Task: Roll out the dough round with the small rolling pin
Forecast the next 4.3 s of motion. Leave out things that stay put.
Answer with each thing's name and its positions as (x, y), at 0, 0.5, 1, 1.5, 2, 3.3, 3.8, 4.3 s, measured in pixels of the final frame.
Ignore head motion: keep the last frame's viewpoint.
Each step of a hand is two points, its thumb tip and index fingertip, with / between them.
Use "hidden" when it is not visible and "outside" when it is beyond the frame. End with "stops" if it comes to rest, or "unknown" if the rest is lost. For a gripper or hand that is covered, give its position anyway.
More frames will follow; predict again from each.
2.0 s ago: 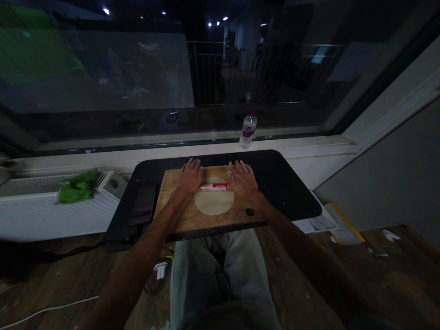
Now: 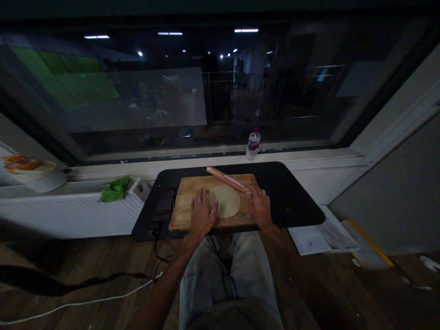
small wooden rolling pin with red label: (230, 182) (233, 183) (233, 182) (232, 181) (223, 194) (223, 197) (226, 200) (228, 201)
flat pale dough round: (224, 201) (222, 199) (215, 198) (224, 197) stops
left hand: (215, 201)/(206, 187) (237, 209)/(229, 193) (208, 207)/(209, 194) (214, 202)/(220, 194) (206, 187)/(208, 183) (210, 194)/(207, 184) (214, 205)/(210, 194) (213, 198)/(211, 191)
right hand: (248, 194)/(246, 188) (248, 192)/(247, 187) (248, 192)/(246, 187) (248, 192)/(246, 188) (239, 198)/(235, 192) (237, 186)/(237, 178) (238, 188)/(238, 179) (243, 196)/(244, 186)

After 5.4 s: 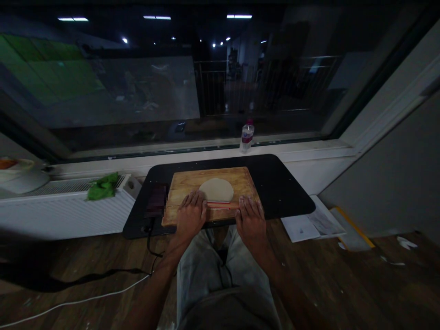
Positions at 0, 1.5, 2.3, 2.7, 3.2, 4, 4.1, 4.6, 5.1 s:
small wooden rolling pin with red label: (221, 206) (217, 194) (224, 199) (226, 203) (222, 198) (223, 202) (224, 202) (228, 202) (225, 200)
left hand: (204, 201)/(205, 193) (201, 195)/(200, 184) (212, 206)/(210, 195) (214, 209)/(214, 198) (209, 201)/(208, 192) (211, 210)/(214, 207) (212, 211)/(216, 208) (215, 225)/(219, 212) (214, 211)/(214, 208)
right hand: (239, 210)/(236, 196) (223, 173)/(225, 164) (232, 180)/(233, 169) (239, 186)/(240, 175) (230, 180)/(229, 170) stops

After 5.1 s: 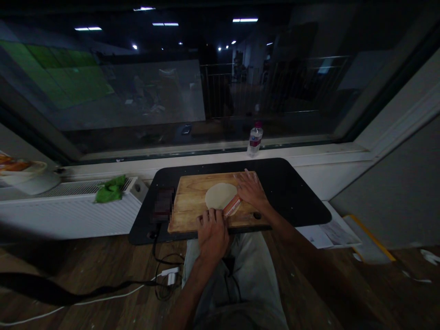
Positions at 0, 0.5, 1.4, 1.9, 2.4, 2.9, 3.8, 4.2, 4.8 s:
small wooden rolling pin with red label: (232, 206) (224, 200) (225, 206) (226, 210) (225, 204) (225, 198) (227, 203) (230, 200) (235, 203)
left hand: (221, 218)/(220, 214) (206, 198)/(201, 187) (207, 193)/(205, 183) (206, 200)/(205, 187) (207, 196)/(206, 185) (210, 198)/(210, 190) (227, 224)/(221, 203) (246, 234)/(237, 207) (272, 227)/(271, 210)
right hand: (238, 185)/(235, 176) (231, 183)/(227, 171) (244, 199)/(247, 185) (244, 211)/(247, 197) (242, 198)/(242, 184) (232, 179)/(234, 170) (228, 176)/(231, 168) (219, 176)/(220, 168) (201, 189)/(199, 179)

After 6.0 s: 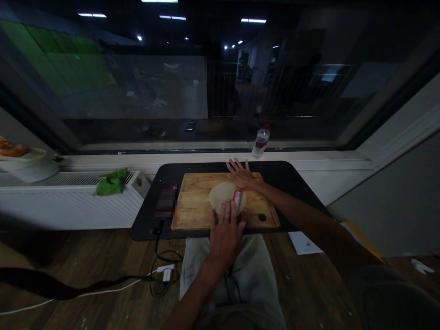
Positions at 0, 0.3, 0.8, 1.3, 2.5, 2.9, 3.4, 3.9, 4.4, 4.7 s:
small wooden rolling pin with red label: (236, 200) (232, 200) (230, 197) (236, 185) (241, 180) (231, 184) (226, 189) (227, 191) (230, 199) (228, 202)
left hand: (239, 220)/(235, 201) (216, 201)/(208, 189) (207, 183)/(201, 174) (224, 192)/(209, 182) (223, 197)/(217, 186) (214, 186)/(217, 184) (209, 184)/(214, 177) (215, 181)/(212, 172) (213, 190)/(212, 180) (212, 195)/(212, 185)
right hand: (229, 174)/(225, 163) (236, 178)/(233, 167) (243, 193)/(239, 179) (247, 194)/(243, 189) (253, 192)/(249, 187) (248, 191)/(244, 185) (241, 182)/(236, 174) (238, 184)/(237, 172) (243, 192)/(244, 181) (244, 197)/(244, 186)

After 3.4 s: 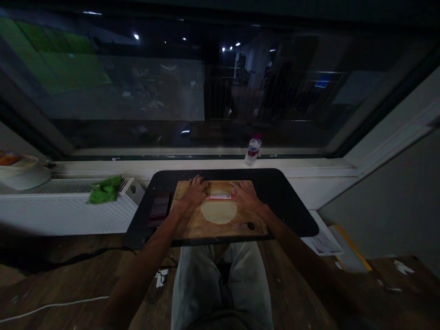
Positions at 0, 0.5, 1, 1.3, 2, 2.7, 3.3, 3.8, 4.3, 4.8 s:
small wooden rolling pin with red label: (219, 196) (220, 198) (222, 206) (220, 210) (217, 218) (220, 215) (218, 201) (218, 206) (215, 214) (213, 219)
left hand: (203, 191)/(208, 183) (208, 188)/(206, 179) (206, 197)/(205, 187) (204, 203)/(205, 192) (201, 221)/(203, 206) (203, 215)/(203, 201) (207, 184)/(205, 176) (202, 197)/(203, 184) (199, 203)/(199, 190) (196, 208)/(197, 191)
right hand: (233, 189)/(229, 182) (230, 191)/(230, 179) (235, 200)/(236, 189) (235, 205)/(236, 194) (235, 223)/(238, 208) (237, 215)/(236, 203) (234, 193)/(236, 181) (234, 202)/(238, 189) (231, 215)/(234, 201) (228, 226)/(230, 211)

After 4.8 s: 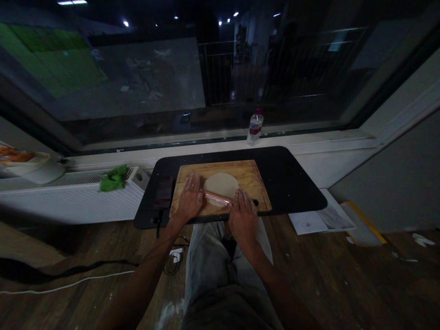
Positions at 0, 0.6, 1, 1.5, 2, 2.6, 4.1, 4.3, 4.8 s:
small wooden rolling pin with red label: (217, 199) (221, 192) (220, 186) (222, 190) (225, 192) (229, 199) (235, 166) (233, 164) (221, 153)
left hand: (200, 190)/(200, 174) (205, 185)/(206, 177) (204, 185)/(205, 175) (206, 193)/(204, 181) (212, 197)/(209, 185) (220, 207)/(214, 191) (206, 183)/(209, 183) (206, 183)/(207, 183) (204, 191)/(202, 186)
right hand: (232, 204)/(233, 190) (234, 188)/(233, 178) (228, 171)/(225, 162) (224, 167)/(225, 158) (232, 175)/(229, 164) (244, 183)/(242, 171) (241, 176)/(239, 185) (240, 174)/(237, 182) (231, 163)/(229, 166)

